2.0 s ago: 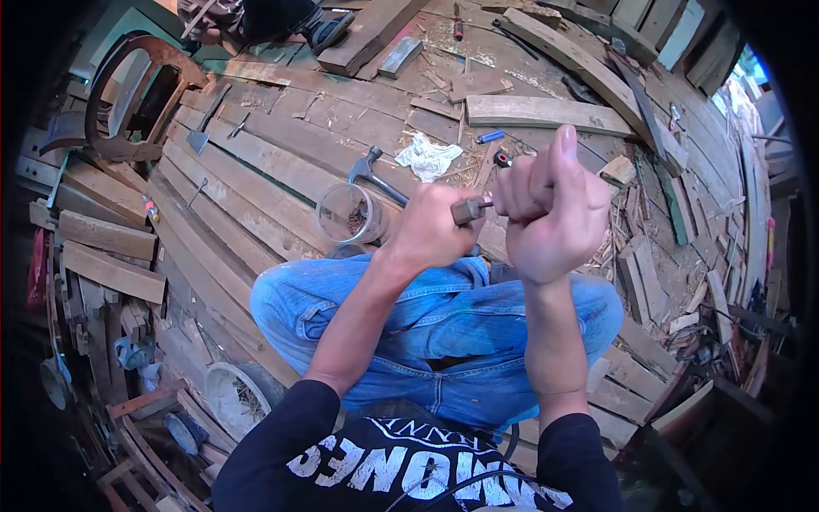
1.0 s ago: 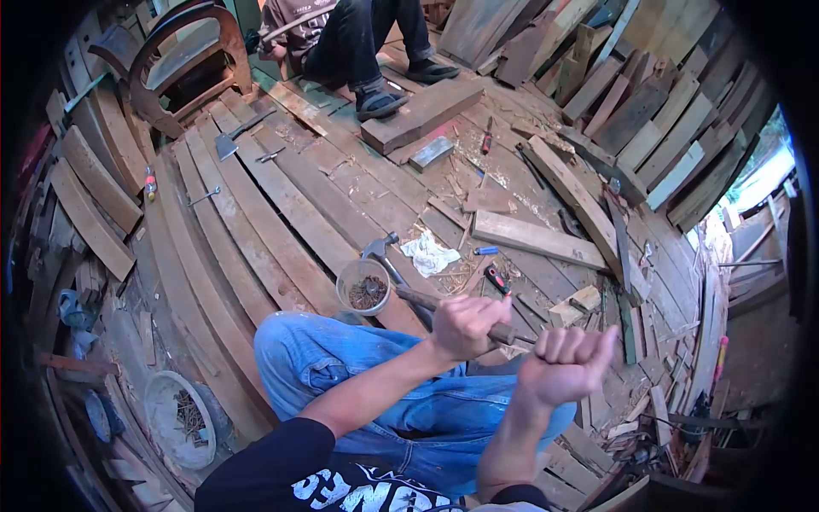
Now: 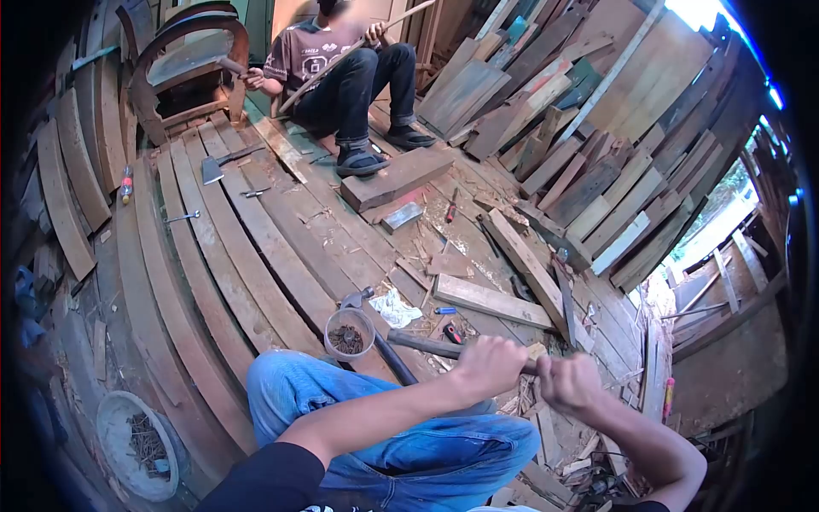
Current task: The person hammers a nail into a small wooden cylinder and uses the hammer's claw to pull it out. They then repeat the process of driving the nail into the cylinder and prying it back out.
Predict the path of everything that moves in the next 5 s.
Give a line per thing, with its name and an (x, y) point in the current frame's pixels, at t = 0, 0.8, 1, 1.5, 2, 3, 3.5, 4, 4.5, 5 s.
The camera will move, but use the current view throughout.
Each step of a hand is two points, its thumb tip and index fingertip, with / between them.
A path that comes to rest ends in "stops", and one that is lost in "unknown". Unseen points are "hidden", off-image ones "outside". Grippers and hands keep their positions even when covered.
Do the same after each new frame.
wooden cylinder stick: (461, 352) (469, 384) (450, 410) (423, 431) (366, 478) (472, 380) (468, 377) (472, 372) (485, 372) (487, 371)
long dark nail: hidden hidden hidden hidden hidden (530, 407) (515, 387) (510, 382) (517, 382) (517, 377)
left hand: (514, 363)/(510, 361) (528, 429)/(520, 422) (526, 452)/(516, 441) (509, 487)/(492, 465) (373, 501)/(348, 487) (498, 387)/(465, 389) (494, 378)/(467, 381) (489, 372)/(474, 373) (498, 380)/(490, 375) (499, 382)/(490, 372)
right hand: (537, 364)/(547, 377) (541, 457)/(551, 453) (545, 474)/(541, 455) (529, 490)/(545, 480) (584, 434)/(591, 436) (521, 401)/(524, 387) (520, 394)/(527, 381) (523, 392)/(528, 379) (529, 396)/(531, 378) (530, 387)/(532, 377)

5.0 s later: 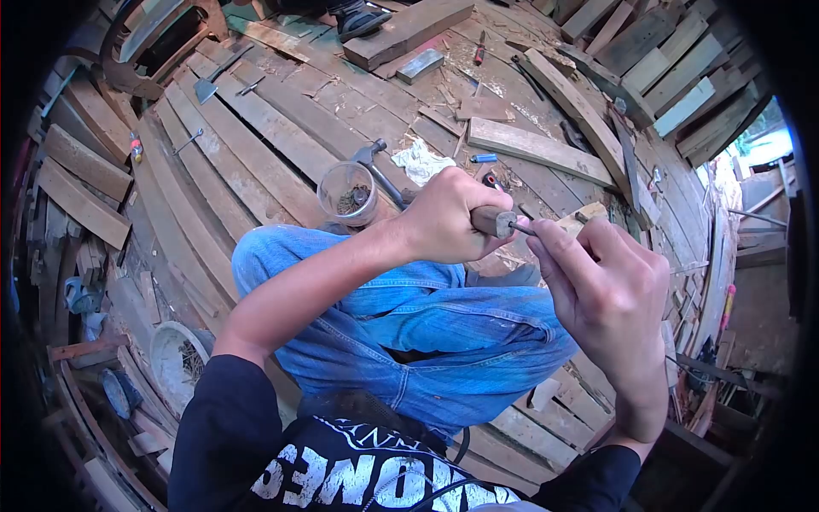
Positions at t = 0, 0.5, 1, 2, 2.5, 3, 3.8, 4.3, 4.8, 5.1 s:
wooden cylinder stick: (491, 220) (492, 219) (493, 235) (481, 230) (482, 227) (482, 225) (479, 216) (478, 220) (469, 220) (454, 211)
long dark nail: (523, 229) (523, 232) (507, 237) (493, 224) (493, 224) (491, 220) (497, 214) (505, 216) (510, 217) (518, 226)
left hand: (511, 238)/(496, 222) (522, 231)/(495, 222) (513, 238)/(502, 235) (503, 225)/(484, 229) (505, 223)/(482, 227) (501, 223)/(483, 225) (504, 225)/(499, 202) (499, 226)/(500, 213) (498, 222)/(499, 208) (497, 225)/(499, 217)
right hand: (548, 249)/(549, 230) (548, 256)/(550, 231) (526, 254)/(532, 238) (511, 237)/(510, 219) (510, 236)/(515, 222) (506, 227)/(516, 224) (505, 218)/(505, 193) (505, 214)/(503, 178) (497, 177)/(519, 148) (489, 139)/(505, 151)

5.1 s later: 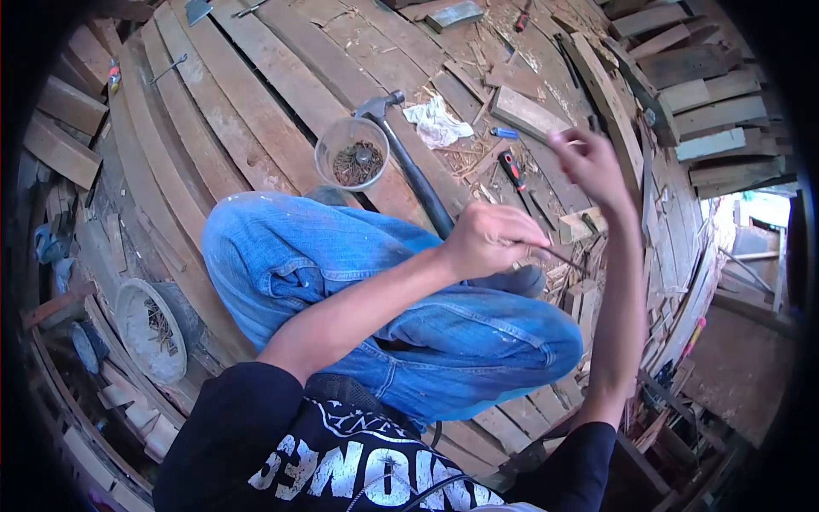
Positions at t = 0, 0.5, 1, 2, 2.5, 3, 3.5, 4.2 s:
wooden cylinder stick: (491, 218) (464, 194) (474, 203) (496, 223) (503, 231) (511, 241) (519, 250) (508, 243)
long dark nail: (561, 259) (560, 249) (559, 243) (539, 220) (539, 245) (534, 247) (538, 253) (542, 259)
claw hammer with black handle: (406, 163) (407, 166) (425, 135) (611, 264) (598, 255) (591, 242) stops
left hand: (535, 248)/(543, 242) (537, 239)/(542, 227) (535, 229)/(543, 220) (532, 228)/(537, 218) (539, 247)/(540, 236) (533, 246)/(537, 236) (551, 263)/(568, 230) (566, 250)/(576, 237)
right hand: (548, 139)/(556, 154) (405, 180)/(428, 165) (415, 110)/(420, 123) (575, 279)/(588, 238) (568, 252)/(567, 242) (564, 246)/(557, 246) (560, 248)/(557, 251) (561, 249)/(561, 254)

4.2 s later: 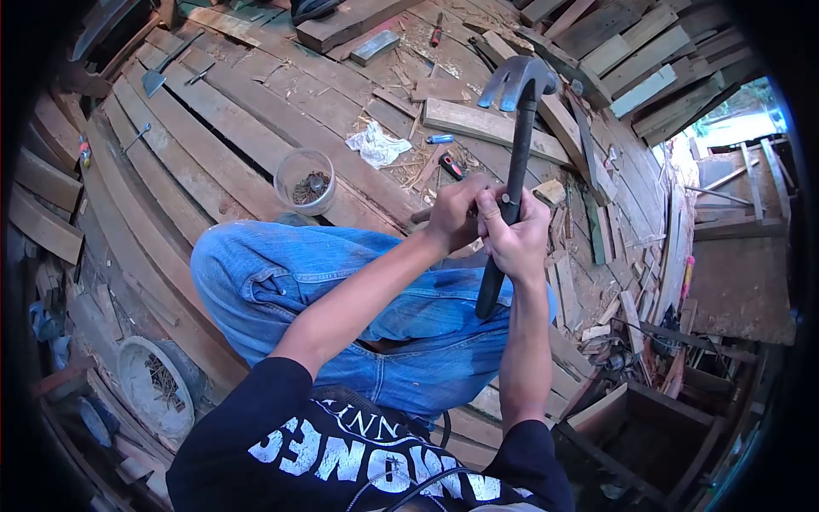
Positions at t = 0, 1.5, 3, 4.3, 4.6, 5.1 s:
wooden cylinder stick: (442, 211) (465, 197) (435, 363) (401, 300) stops
long dark nail: (472, 212) (483, 199) (466, 367) (427, 314) (418, 305) (414, 302)
claw hammer with black handle: (514, 186) (530, 183) (544, 371) (489, 280) (474, 275) (468, 272)
left hand: (495, 202)/(498, 188) (498, 196)/(478, 182) (478, 365)/(456, 362) (429, 314)/(404, 311) stops
right hand: (480, 195)/(484, 201) (499, 185)/(497, 191) (513, 360)/(506, 359) (446, 292)/(451, 298) (433, 285)/(439, 288) (428, 282)/(434, 284)

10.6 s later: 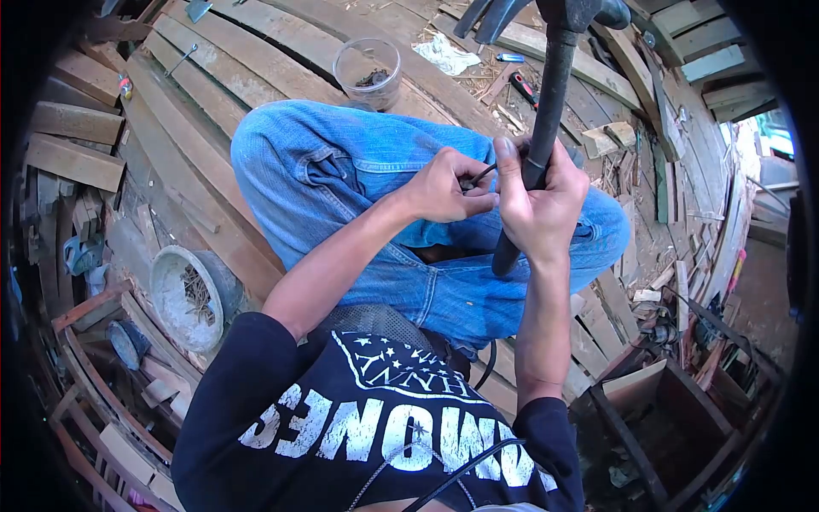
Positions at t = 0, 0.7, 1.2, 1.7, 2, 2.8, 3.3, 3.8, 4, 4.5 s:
wooden cylinder stick: (466, 184) (466, 184) (466, 184) (467, 181) (484, 183) (467, 185) (469, 182) (468, 182) (467, 182) hidden
long dark nail: (484, 173) (485, 172) (485, 173) (491, 174) (490, 166) (488, 144) (489, 136) (494, 142) (495, 148) (496, 168)
claw hammer with black handle: (544, 128) (547, 130) (548, 135) (558, 137) (564, 139) (587, 254) (602, 246) (590, 241) (595, 247) (608, 262)
left hand: (494, 202)/(467, 197) (493, 204)/(467, 199) (493, 203)/(468, 198) (492, 187)/(499, 169) (482, 176)/(503, 170) (491, 164)/(499, 157) (490, 161)/(498, 155) (493, 162)/(499, 159) (494, 167)/(500, 164) (487, 174)/(502, 167)
right hand: (500, 146)/(512, 151) (503, 145)/(517, 152) (505, 149)/(516, 155) (505, 160)/(516, 164) (516, 168)/(523, 162) (583, 241)/(574, 237) (598, 250)/(584, 246) (582, 250)/(570, 246) (591, 252)/(577, 259) (605, 290)/(598, 309)

